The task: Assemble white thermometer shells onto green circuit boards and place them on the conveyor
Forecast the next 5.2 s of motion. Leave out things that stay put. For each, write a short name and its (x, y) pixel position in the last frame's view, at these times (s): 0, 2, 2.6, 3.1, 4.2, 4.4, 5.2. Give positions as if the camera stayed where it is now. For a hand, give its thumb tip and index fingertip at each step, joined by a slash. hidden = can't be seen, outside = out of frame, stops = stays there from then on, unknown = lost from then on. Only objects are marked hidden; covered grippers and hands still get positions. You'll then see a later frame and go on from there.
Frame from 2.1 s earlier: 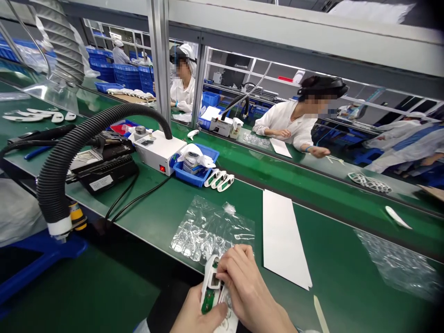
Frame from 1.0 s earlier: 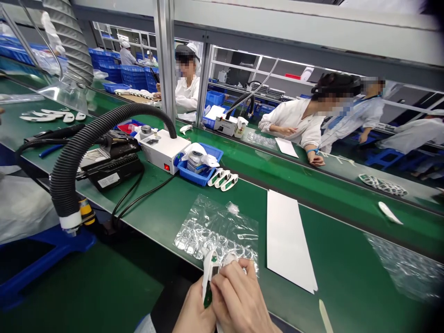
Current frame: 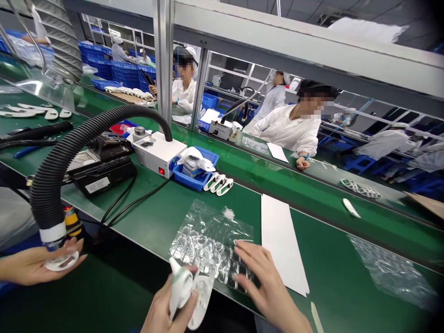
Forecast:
white thermometer body with green circuit board: hidden (178, 271) (207, 263) (209, 265) (199, 273) (180, 279) (1, 308)
white thermometer front shell: hidden (201, 280) (225, 274) (228, 278) (220, 285) (200, 289) (32, 285)
small clear display lens: hidden hidden (254, 261) (242, 257) (224, 262) hidden hidden
right hand: (238, 269)/(234, 248) (255, 258)/(250, 261) (258, 258)/(257, 267) (248, 254)/(248, 266) (223, 266)/(229, 269) (198, 279)/(196, 275) (40, 257)/(40, 282)

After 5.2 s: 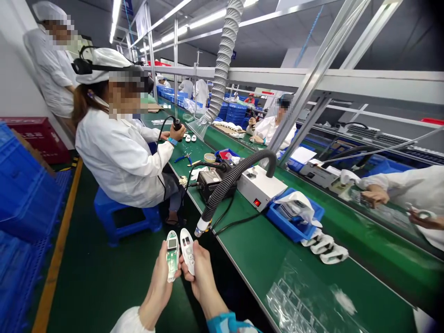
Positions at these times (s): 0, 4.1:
white thermometer body with green circuit board: (172, 256) outside
white thermometer front shell: (187, 253) outside
left hand: (173, 240)/(182, 253) outside
right hand: (197, 237)/(186, 252) outside

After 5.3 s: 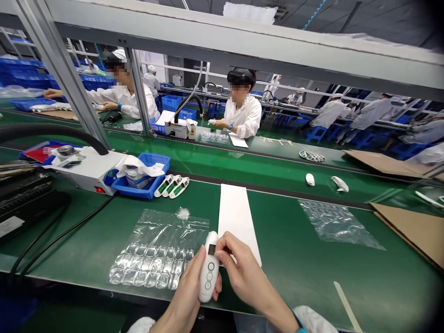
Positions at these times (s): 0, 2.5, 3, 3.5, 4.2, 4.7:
white thermometer body with green circuit board: (207, 270) (233, 150) stops
white thermometer front shell: (210, 267) (233, 150) stops
white thermometer body with green circuit board: (340, 183) (340, 183) (268, 206) (200, 228) (118, 316) (114, 314)
white thermometer front shell: (310, 179) (276, 173) (260, 192) (212, 250) (164, 325) outside
right hand: (220, 250)/(221, 262) (275, 173)/(280, 173) unknown

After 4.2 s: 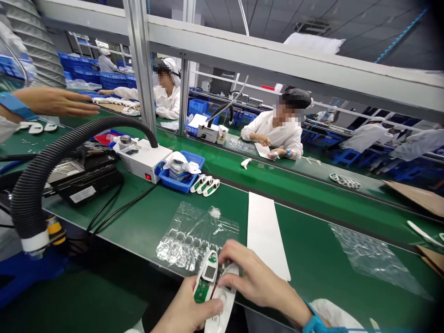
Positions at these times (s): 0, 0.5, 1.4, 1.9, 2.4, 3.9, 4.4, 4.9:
white thermometer body with green circuit board: (205, 278) (193, 278) (166, 281) (178, 280) (186, 279) (28, 291) outside outside
white thermometer front shell: (222, 301) (207, 322) (184, 300) (196, 296) (203, 296) hidden (33, 289) (18, 291)
small clear display lens: hidden hidden hidden (224, 253) (217, 270) hidden hidden hidden
left hand: (226, 298)/(213, 293) (218, 291)/(206, 291) (189, 289)/(181, 297) (202, 286)/(194, 292) (209, 288)/(199, 293) (35, 271)/(65, 266) outside/(15, 287) outside
right hand: (217, 278)/(220, 272) (201, 278)/(197, 285) (227, 239)/(227, 246) (227, 251)/(228, 260) (221, 262)/(224, 274) unknown

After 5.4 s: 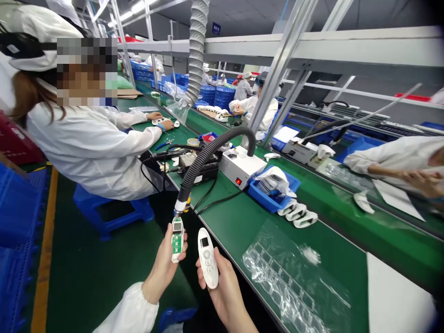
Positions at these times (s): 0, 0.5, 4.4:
white thermometer body with green circuit board: (177, 240) (202, 280) (277, 321)
white thermometer front shell: (207, 258) (233, 296) (280, 320)
left hand: (177, 223)/(186, 230) (207, 259)/(212, 259) (277, 287)/(293, 317)
right hand: (214, 245)/(200, 258) (246, 285)/(223, 289) (347, 327)/outside

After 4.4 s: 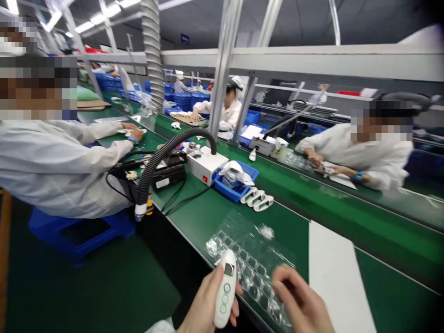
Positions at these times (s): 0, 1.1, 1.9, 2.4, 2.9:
white thermometer body with green circuit board: (224, 290) (231, 300) (230, 297) (235, 306) (299, 227)
white thermometer front shell: (226, 289) (233, 298) (232, 295) (236, 304) (299, 225)
left hand: (224, 262)/(239, 284) (231, 270)/(243, 300) (237, 277)/(241, 292) (234, 281)/(238, 286) (225, 234)/(226, 226)
right hand: (271, 279)/(272, 294) (243, 273)/(246, 289) (247, 270)/(241, 269) (241, 276)/(236, 274) (315, 224)/(311, 224)

